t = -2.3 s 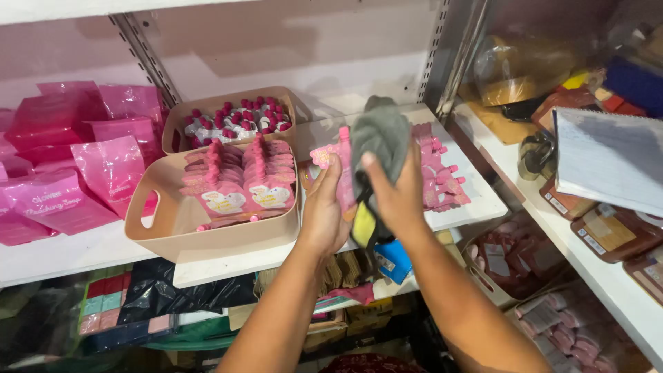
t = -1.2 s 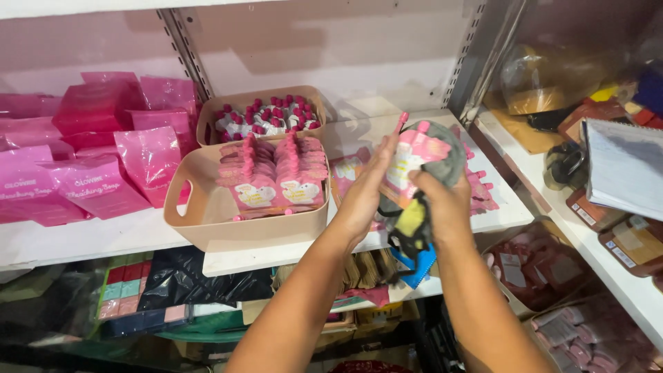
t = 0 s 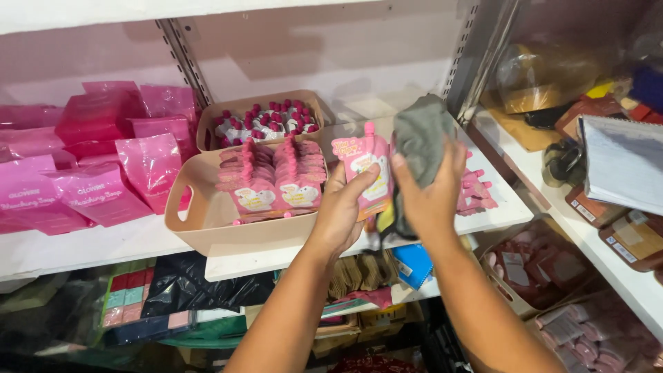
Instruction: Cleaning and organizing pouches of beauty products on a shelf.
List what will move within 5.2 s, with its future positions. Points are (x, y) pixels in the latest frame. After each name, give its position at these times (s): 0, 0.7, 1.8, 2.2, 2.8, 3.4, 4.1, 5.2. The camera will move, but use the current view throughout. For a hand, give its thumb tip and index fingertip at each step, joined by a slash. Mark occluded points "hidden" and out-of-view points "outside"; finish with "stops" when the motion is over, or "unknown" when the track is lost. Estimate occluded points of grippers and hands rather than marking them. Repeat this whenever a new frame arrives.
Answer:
grey cleaning cloth: (421, 145) (409, 179) (421, 196) stops
pink twin sunscreen pouch: (365, 171) (337, 169) (286, 181) (293, 195) (284, 192) (284, 192) hidden hidden
left hand: (372, 168)/(376, 153) (312, 163)/(313, 149) (263, 190)/(248, 175) (256, 202)/(255, 196) (268, 217)/(256, 210) (263, 219)/(255, 215) (267, 205)/(262, 193) (266, 204)/(254, 179)
right hand: (394, 161)/(431, 131) (380, 196)/(391, 158) (331, 172)/(329, 165) (335, 182)/(335, 173) (311, 203)/(311, 197) (298, 227)/(297, 222) (307, 193)/(311, 186) (314, 190)/(314, 173)

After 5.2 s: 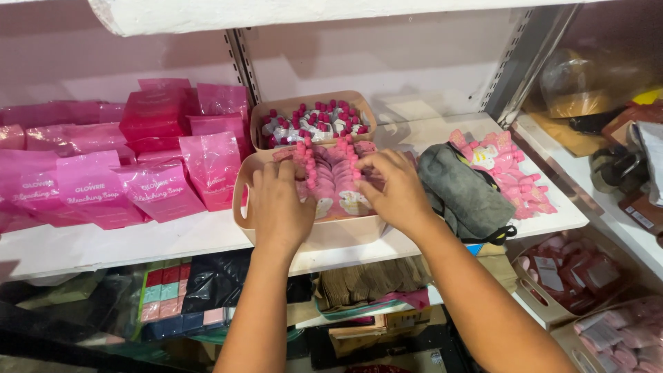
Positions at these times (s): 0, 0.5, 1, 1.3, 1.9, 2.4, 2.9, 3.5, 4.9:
grey cleaning cloth: (465, 192) (465, 192) (465, 192) (465, 192) (465, 192) (465, 192) (453, 167) (440, 165) (470, 144)
pink twin sunscreen pouch: hidden hidden hidden hidden hidden hidden hidden (417, 187) (412, 175)
left hand: (311, 198)/(300, 173) (319, 195)/(299, 161) (317, 193)/(302, 174) (314, 190)/(309, 178) (320, 189)/(311, 170) (359, 173)/(326, 131) (441, 151)/(421, 114) (408, 187)/(393, 152) (407, 164)/(426, 154)
right hand: (359, 185)/(361, 168) (356, 187)/(357, 163) (351, 185)/(354, 174) (355, 181)/(356, 172) (356, 182)/(357, 164) (375, 184)/(381, 143) (435, 166)/(454, 126) (444, 188)/(448, 141) (450, 175)/(488, 130)

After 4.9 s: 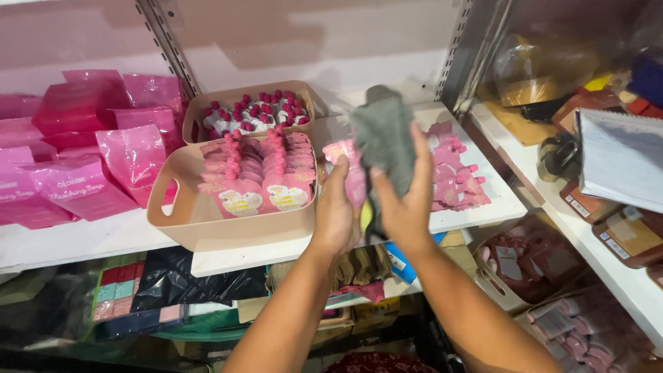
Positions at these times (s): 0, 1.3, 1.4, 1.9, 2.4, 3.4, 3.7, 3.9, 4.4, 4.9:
grey cleaning cloth: (384, 140) (406, 157) (420, 157) (463, 144) (397, 142) (356, 176) (307, 175) stops
pink twin sunscreen pouch: (347, 171) (385, 150) (397, 157) (392, 163) (365, 169) (309, 163) (299, 162) (299, 155) (289, 163) (295, 175)
left hand: (339, 160)/(360, 149) (357, 155)/(387, 136) (371, 156)/(378, 128) (371, 171)/(373, 160) (373, 167)/(381, 157) (250, 156)/(277, 153) (225, 152)/(257, 154) (226, 148)/(255, 158) (232, 164)/(225, 158) (235, 173)/(234, 167)
right hand: (377, 171)/(411, 125) (380, 177)/(413, 139) (399, 170)/(422, 134) (438, 158)/(469, 124) (386, 170)/(418, 123) (356, 210)/(367, 156) (352, 158)/(356, 108) (316, 132)/(322, 87) (316, 149)/(318, 138) (324, 165)/(318, 150)

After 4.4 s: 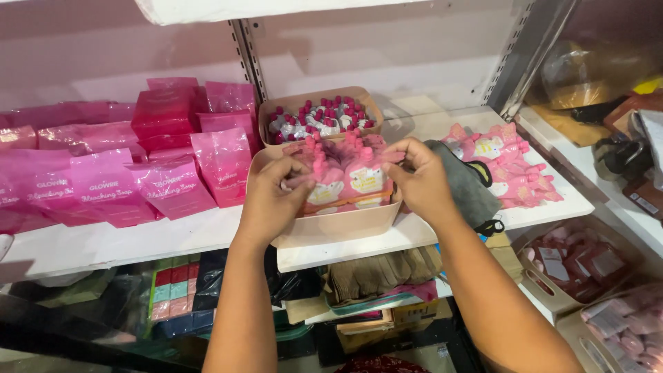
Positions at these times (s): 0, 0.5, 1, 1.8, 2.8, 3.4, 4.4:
grey cleaning cloth: (464, 186) (464, 186) (464, 186) (487, 184) (479, 156) (481, 154) (495, 148)
pink twin sunscreen pouch: (344, 178) (347, 190) (344, 190) stops
pink twin sunscreen pouch: hidden hidden hidden hidden (416, 171) (409, 168) (442, 163)
left hand: (314, 182)/(307, 177) (308, 190)/(308, 184) (314, 181)/(302, 165) (381, 193)/(363, 152) (452, 204)/(420, 156) (436, 198)/(418, 171) (450, 173)/(461, 173)
right hand: (384, 166)/(386, 156) (390, 181)/(386, 167) (367, 193)/(367, 189) (417, 177)/(415, 170) (459, 185)/(468, 147) (460, 184)/(470, 147) (468, 179)/(479, 156)

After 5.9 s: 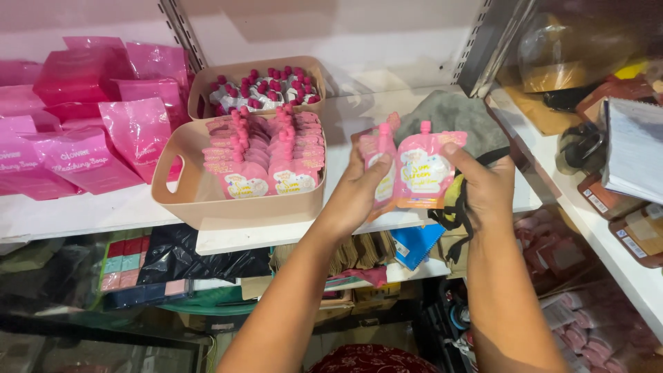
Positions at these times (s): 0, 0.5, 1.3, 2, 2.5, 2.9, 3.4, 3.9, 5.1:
grey cleaning cloth: (463, 130) (380, 146) (412, 133) (396, 177) (396, 177) (396, 177) (396, 177) (412, 178) (430, 126)
pink twin sunscreen pouch: (406, 169) (341, 138) (349, 158) (304, 147) (289, 146) (301, 172) (304, 175) (282, 176) (282, 176)
pink twin sunscreen pouch: hidden hidden hidden hidden (420, 137) (420, 137) (420, 137) (420, 137) (396, 154)
left hand: (385, 157)/(381, 136) (361, 148)/(383, 139) (305, 138)/(339, 118) (245, 128)/(274, 126) (230, 143)/(242, 128) (238, 168)/(243, 153) (242, 175)/(248, 157) (322, 178)/(294, 117) (395, 166)/(379, 125)
right hand: (447, 148)/(455, 129) (376, 191)/(414, 147) (402, 165)/(420, 131) (355, 131)/(369, 71) (323, 122)/(323, 111) (326, 153)/(323, 143) (339, 166)/(332, 159) (347, 169)/(344, 149) (440, 150)/(457, 103)

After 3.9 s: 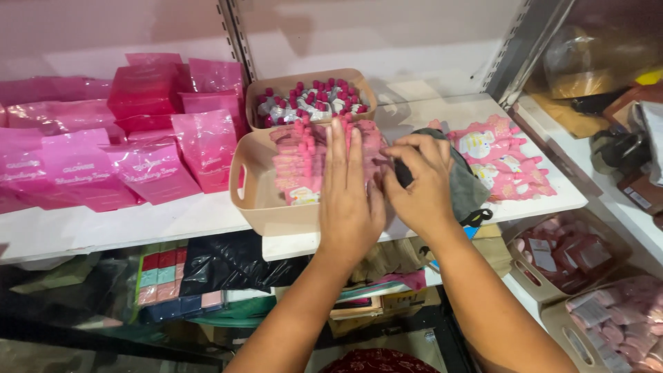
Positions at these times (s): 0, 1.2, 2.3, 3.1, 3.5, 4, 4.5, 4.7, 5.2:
grey cleaning cloth: (454, 178) (454, 133) (494, 111) (466, 141) (461, 148) (483, 196) (499, 195) (507, 194) (439, 160)
pink twin sunscreen pouch: (481, 142) (423, 159) (417, 142) (441, 124) (447, 132) (459, 146) (460, 156) (463, 157) (419, 117)
left hand: (371, 181)/(353, 128) (418, 171)/(401, 134) (418, 165)/(408, 146) (434, 150)/(430, 129) (440, 155)/(431, 134) (448, 163)/(412, 126) (442, 165)/(432, 146) (427, 152)/(439, 154) (413, 156)/(422, 146)
right hand: (386, 173)/(385, 155) (460, 154)/(476, 112) (498, 128)/(525, 99) (444, 168)/(468, 141) (459, 146)/(458, 128) (478, 161)/(475, 134) (496, 170)/(490, 139) (501, 161)/(503, 131) (420, 198)/(451, 158)

